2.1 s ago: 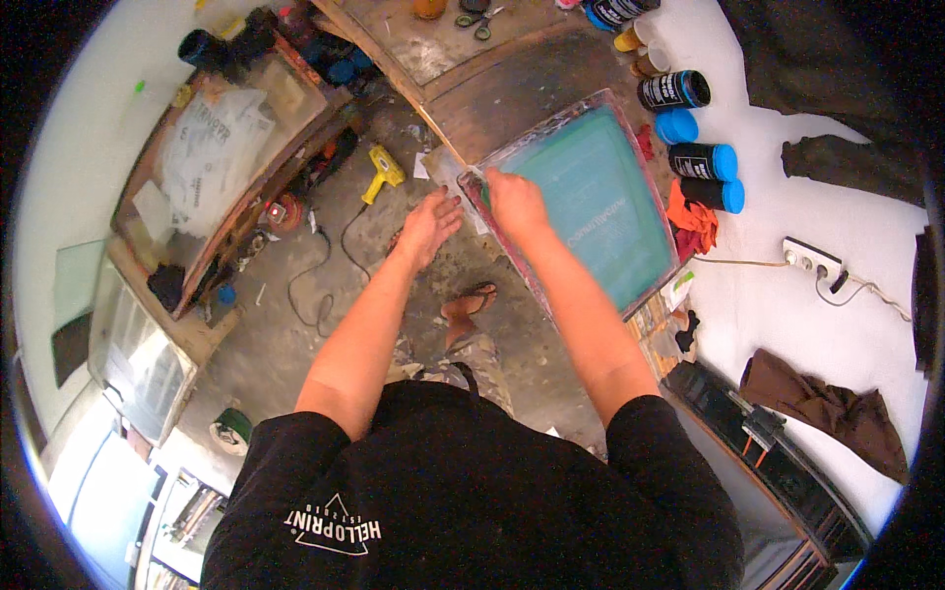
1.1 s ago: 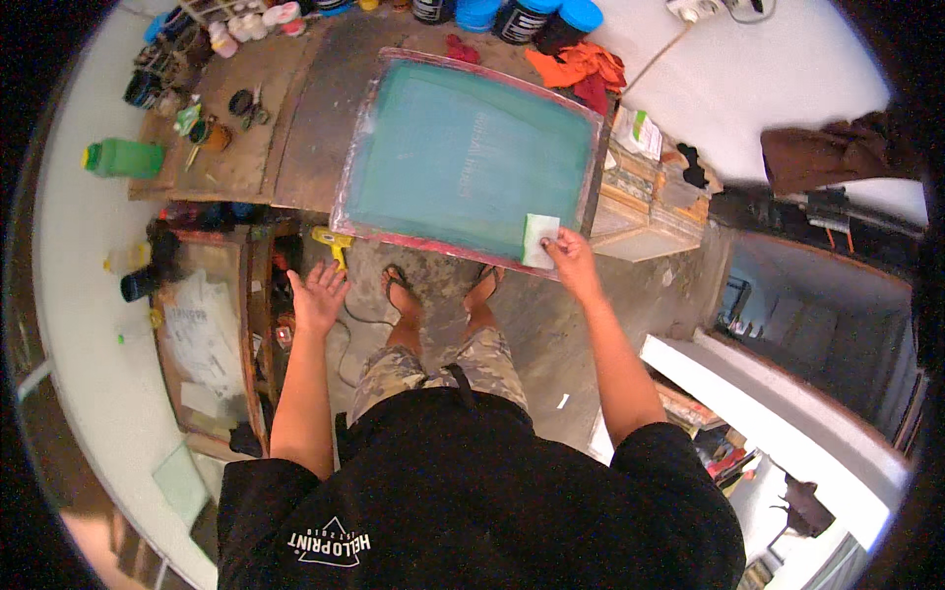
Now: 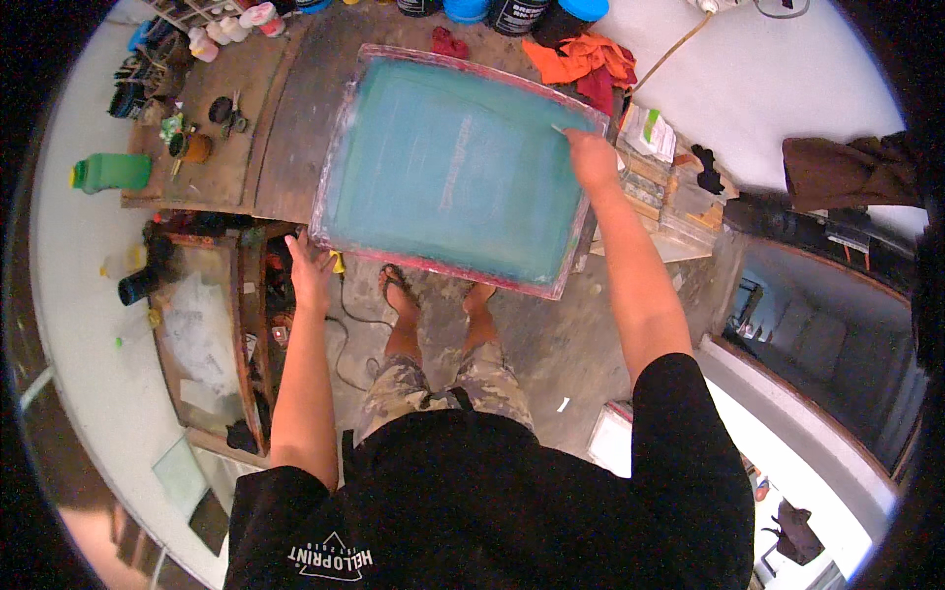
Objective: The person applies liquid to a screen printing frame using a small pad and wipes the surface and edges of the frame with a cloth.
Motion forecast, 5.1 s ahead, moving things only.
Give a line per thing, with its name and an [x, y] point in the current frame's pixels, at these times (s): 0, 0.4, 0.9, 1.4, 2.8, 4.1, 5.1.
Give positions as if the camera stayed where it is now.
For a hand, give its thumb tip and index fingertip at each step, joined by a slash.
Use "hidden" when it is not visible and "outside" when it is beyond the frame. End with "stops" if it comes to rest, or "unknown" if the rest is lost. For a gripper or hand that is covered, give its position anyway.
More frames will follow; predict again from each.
small white applicator card: [561, 131] [505, 270] [469, 87] [380, 75] [530, 160] [500, 267] [358, 139]
left hand: [288, 239]/[308, 233] [281, 244]/[301, 238] [287, 258]/[301, 250] [325, 353]/[346, 339] [363, 331]/[381, 326] [309, 275]/[298, 256] [279, 258]/[318, 250]
right hand: [574, 146]/[567, 136] [525, 283]/[512, 269] [496, 94]/[480, 87] [391, 64]/[381, 72] [552, 160]/[537, 158] [489, 284]/[492, 263] [355, 133]/[362, 127]

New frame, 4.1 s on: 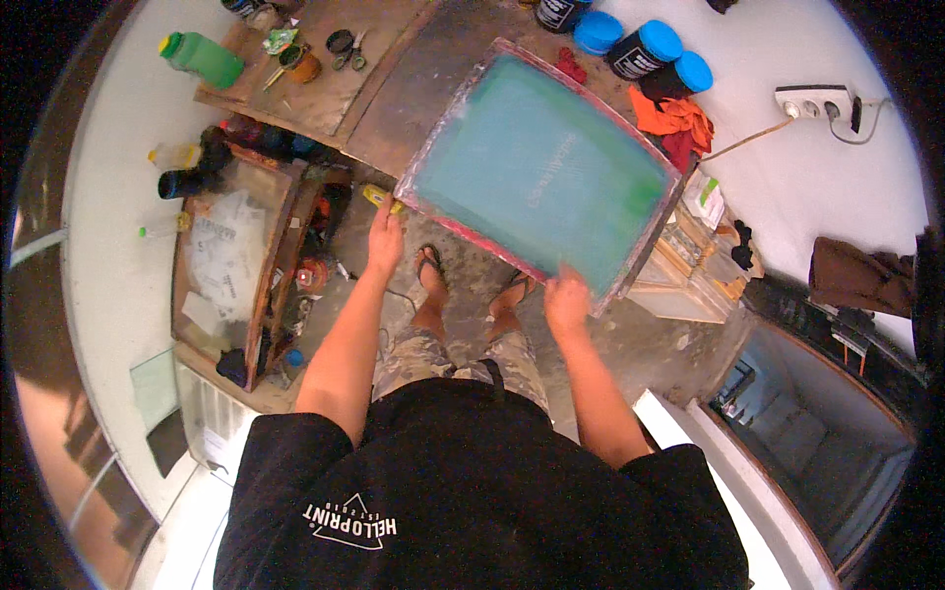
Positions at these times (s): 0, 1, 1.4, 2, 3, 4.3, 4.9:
small white applicator card: [567, 268] [493, 119] [479, 130] [460, 146] [538, 72] [642, 252] [660, 263]
left hand: [396, 217]/[389, 197] [374, 192]/[407, 200] [378, 190]/[408, 200] [377, 191]/[407, 199] [375, 208]/[398, 207] [433, 109]/[414, 123] [371, 132]/[380, 140]
right hand: [554, 280]/[561, 264] [494, 114]/[499, 112] [504, 80]/[512, 79] [448, 161]/[455, 159] [557, 74]/[544, 70] [638, 255]/[632, 250] [672, 262]/[662, 251]

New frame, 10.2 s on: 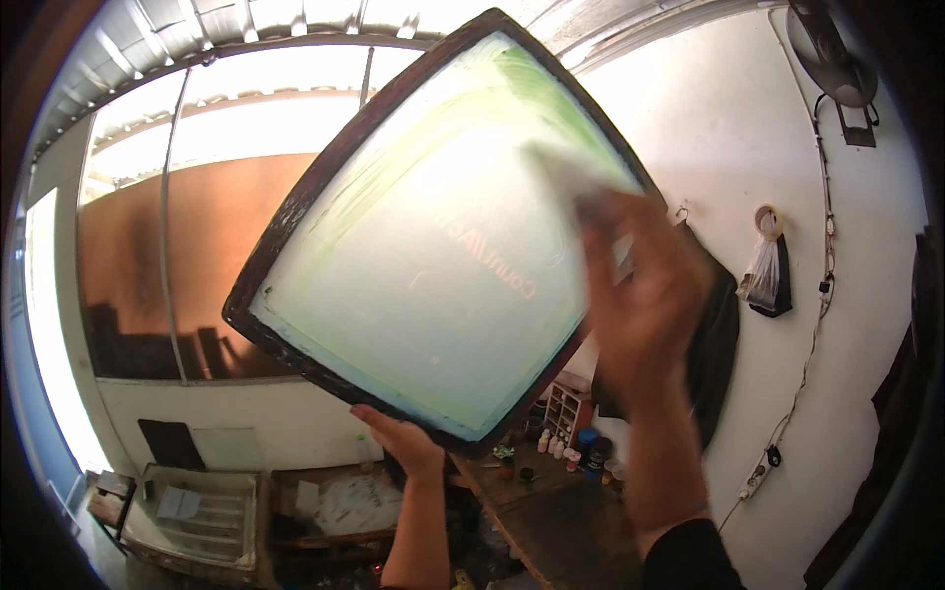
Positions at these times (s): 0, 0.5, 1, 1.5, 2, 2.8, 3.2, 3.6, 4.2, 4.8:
teal screen printing frame: [440, 243] [476, 282] [521, 300] [530, 402] [518, 514] [537, 582] [540, 584] outside [580, 559] [580, 559]
small white applicator card: [561, 174] [549, 93] [664, 218] [727, 434] [733, 527] [692, 577] [669, 563] [657, 530] [605, 521] [581, 489]
left hand: [356, 411]/[364, 392] [333, 437]/[346, 411] [366, 435]/[384, 415] [394, 452]/[407, 446] [405, 516]/[411, 525] [470, 545]/[469, 562] [484, 527]/[476, 545] [506, 535]/[497, 550] [586, 526]/[584, 535] [573, 488]/[571, 498]
right hand: [588, 222]/[586, 194] [583, 81]/[565, 85] [685, 235]/[667, 232] [734, 440]/[728, 433] [741, 528]/[742, 519] [697, 580]/[697, 577] [676, 567]/[678, 565] [663, 534]/[666, 531] [607, 533]/[608, 534] [634, 535]/[639, 536]

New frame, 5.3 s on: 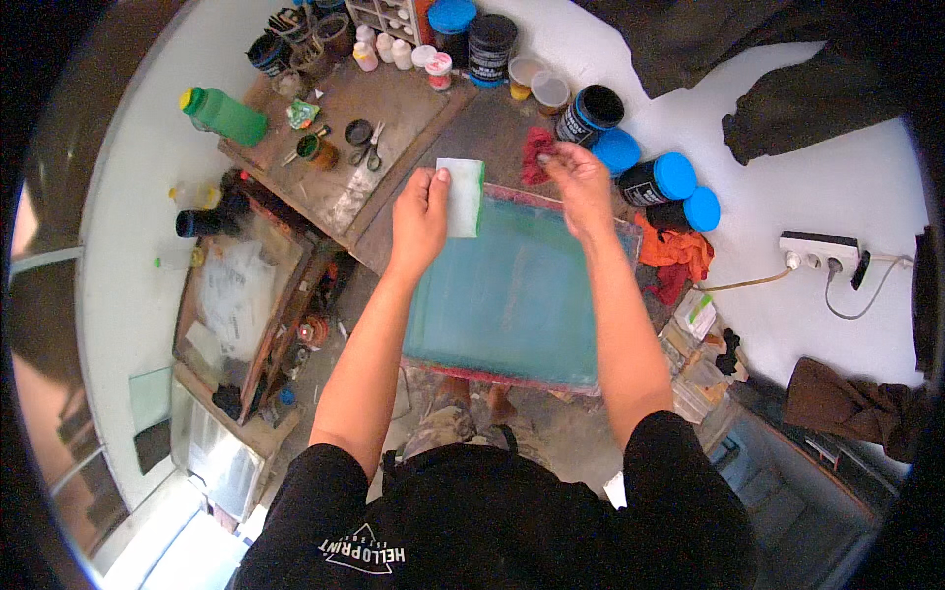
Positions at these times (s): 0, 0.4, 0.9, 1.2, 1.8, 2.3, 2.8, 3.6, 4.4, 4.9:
teal screen printing frame: [520, 291] [520, 291] [520, 291] [520, 291] [520, 291] [520, 291] [520, 291] [485, 311] [353, 476] [365, 587]
small white applicator card: [459, 198] [461, 179] [466, 178] [456, 144] [407, 108] [361, 85] [361, 85] hidden hidden hidden
small dark red rag: [537, 155] [483, 146] [480, 145] [471, 177] [555, 225] [653, 262] [594, 190] hidden hidden hidden
left hand: [444, 173]/[440, 188] [452, 151]/[445, 166] [448, 143]/[453, 163] [439, 123]/[441, 145] [390, 113]/[397, 118] [368, 102]/[383, 106] [373, 265]/[376, 275] [333, 359]/[361, 331] [387, 527]/[383, 493] [452, 587]/[448, 566]
right hand: [542, 160]/[542, 147] [493, 144]/[494, 137] [490, 144]/[493, 141] [481, 171]/[483, 170] [563, 220]/[565, 218] [654, 262]/[652, 254] [602, 199]/[610, 205] [649, 308]/[633, 297] [395, 444]/[342, 355] outside

